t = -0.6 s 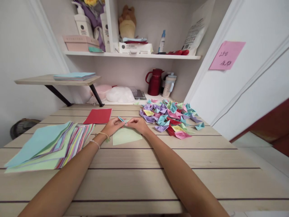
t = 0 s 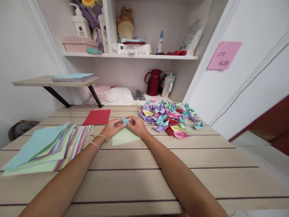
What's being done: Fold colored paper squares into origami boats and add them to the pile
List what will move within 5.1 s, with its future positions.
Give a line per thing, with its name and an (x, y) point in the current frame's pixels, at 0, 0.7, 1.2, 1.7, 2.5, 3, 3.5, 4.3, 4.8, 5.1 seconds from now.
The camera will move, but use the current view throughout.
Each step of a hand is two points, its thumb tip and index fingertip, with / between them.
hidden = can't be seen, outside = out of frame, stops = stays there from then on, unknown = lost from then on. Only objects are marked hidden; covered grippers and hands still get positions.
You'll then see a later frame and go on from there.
left hand: (126, 126)/(126, 123) (123, 123)/(125, 118) (122, 121)/(121, 119) (123, 124)/(123, 120) (122, 122)/(124, 121) (124, 121)/(122, 122) stops
right hand: (127, 125)/(125, 119) (128, 123)/(125, 120) (127, 120)/(127, 122) (126, 122)/(125, 119) (126, 123)/(124, 121) (127, 123)/(126, 120) (129, 123)/(126, 120) (126, 122)/(127, 123) stops

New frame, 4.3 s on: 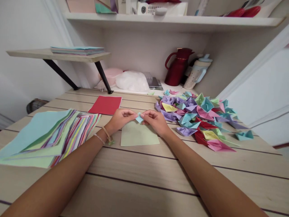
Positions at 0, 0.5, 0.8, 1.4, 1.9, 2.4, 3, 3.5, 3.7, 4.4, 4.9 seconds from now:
light blue origami paper boat: (139, 119) (138, 120) (137, 120) (138, 117) (135, 117) (134, 116) (140, 114) hidden hidden hidden hidden
red paper square: (106, 105) (106, 105) (106, 105) (106, 105) (106, 105) (106, 105) (106, 105) (105, 104) (110, 104) (134, 109) (135, 102)
left hand: (139, 116)/(138, 118) (138, 116)/(138, 117) (138, 116)/(137, 118) (137, 113)/(136, 110) (138, 116)/(134, 114) (137, 116)/(135, 113) (136, 113)/(136, 111) (123, 112)/(116, 104) (119, 111)/(117, 103) (133, 112)/(129, 113) (125, 105)/(124, 106)
right hand: (141, 116)/(141, 117) (140, 117)/(140, 118) (141, 118)/(140, 119) (143, 117)/(142, 118) (138, 118)/(137, 119) (139, 117)/(139, 119) (140, 117)/(141, 119) (160, 103)/(163, 99) (144, 112)/(145, 105) (145, 111)/(145, 109) (148, 108)/(148, 106)

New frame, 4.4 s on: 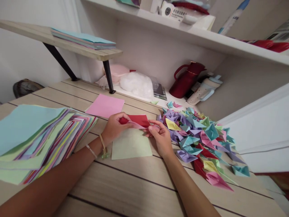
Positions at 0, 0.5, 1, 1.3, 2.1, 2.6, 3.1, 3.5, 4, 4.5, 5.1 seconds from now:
red paper square: (136, 120) (139, 111) (128, 100) (116, 105) (136, 127) (136, 121) (139, 114) (140, 112) (137, 113) stops
pink paper square: (137, 126) (135, 120) hidden hidden (111, 105) stops
left hand: (135, 124)/(130, 123) (127, 114)/(126, 114) (116, 109)/(119, 104) (112, 112)/(117, 111) (124, 116)/(125, 122) (130, 121)/(122, 129) (131, 118)/(127, 116) (130, 111)/(127, 112) (131, 112)/(127, 112) (132, 113)/(130, 109) (134, 117)/(132, 115)
right hand: (148, 127)/(149, 122) (153, 124)/(152, 119) (155, 123)/(158, 117) (154, 123)/(157, 117) (142, 139)/(144, 122) (149, 130)/(151, 126) (149, 119)/(147, 121) (151, 118)/(150, 119) (147, 117)/(144, 121) (146, 118)/(143, 112) (141, 119)/(141, 122)

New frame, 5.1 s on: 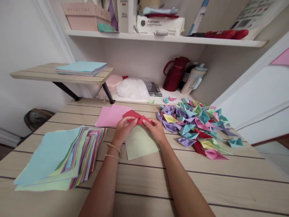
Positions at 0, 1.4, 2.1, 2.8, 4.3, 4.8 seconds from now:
red paper square: (137, 118) (137, 117) (139, 119) (140, 123) (138, 128) (140, 128)
right hand: (143, 122)/(144, 124) (139, 125)/(138, 121) (144, 120)/(142, 122) (141, 124)/(143, 127) (142, 125)/(139, 121) (144, 127)/(139, 121)

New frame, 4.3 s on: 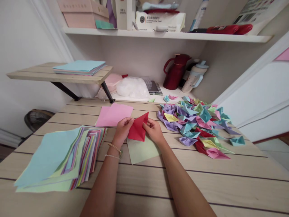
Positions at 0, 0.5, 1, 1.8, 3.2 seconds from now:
left hand: (135, 119)/(135, 122) (138, 123)/(136, 120) (137, 121)/(135, 119) (135, 121)/(133, 116) (136, 119)/(137, 119)

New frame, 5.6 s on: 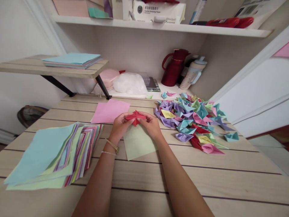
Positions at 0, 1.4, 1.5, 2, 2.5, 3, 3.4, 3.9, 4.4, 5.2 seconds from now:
right hand: (138, 120)/(138, 113) (138, 118)/(138, 121) stops

